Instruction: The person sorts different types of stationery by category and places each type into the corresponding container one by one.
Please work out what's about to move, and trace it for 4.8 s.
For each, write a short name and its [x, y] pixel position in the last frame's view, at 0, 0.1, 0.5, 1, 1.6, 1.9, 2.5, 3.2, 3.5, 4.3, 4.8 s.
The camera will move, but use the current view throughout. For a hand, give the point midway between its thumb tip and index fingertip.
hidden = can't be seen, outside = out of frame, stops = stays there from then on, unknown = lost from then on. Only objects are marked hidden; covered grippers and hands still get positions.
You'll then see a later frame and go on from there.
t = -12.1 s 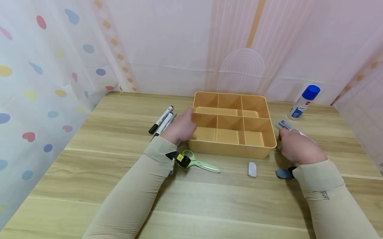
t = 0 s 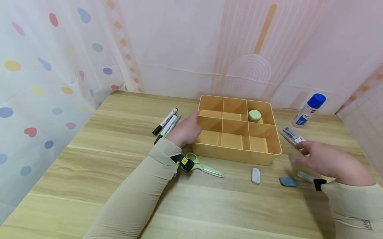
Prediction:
off-white eraser: [306, 177] [306, 177] hidden hidden hidden [300, 174] hidden hidden [299, 156] [294, 142] hidden

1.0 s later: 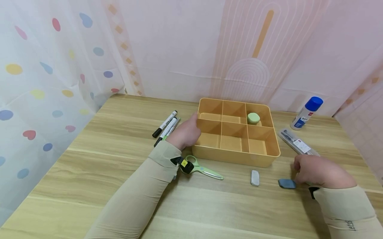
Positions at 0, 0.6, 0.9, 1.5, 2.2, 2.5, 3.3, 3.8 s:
off-white eraser: hidden hidden [299, 176] hidden hidden [297, 158] [292, 144] hidden

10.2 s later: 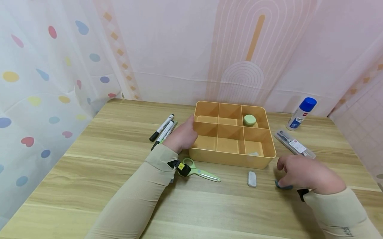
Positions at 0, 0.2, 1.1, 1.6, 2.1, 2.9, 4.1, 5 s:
dark blue-gray eraser: [283, 185] [278, 184] [277, 184] [277, 184] [279, 182] [279, 178] [279, 160] [280, 149]
right hand: [268, 176] [269, 179] [269, 182] [269, 182] [270, 182] [270, 179] [267, 163] [267, 150]

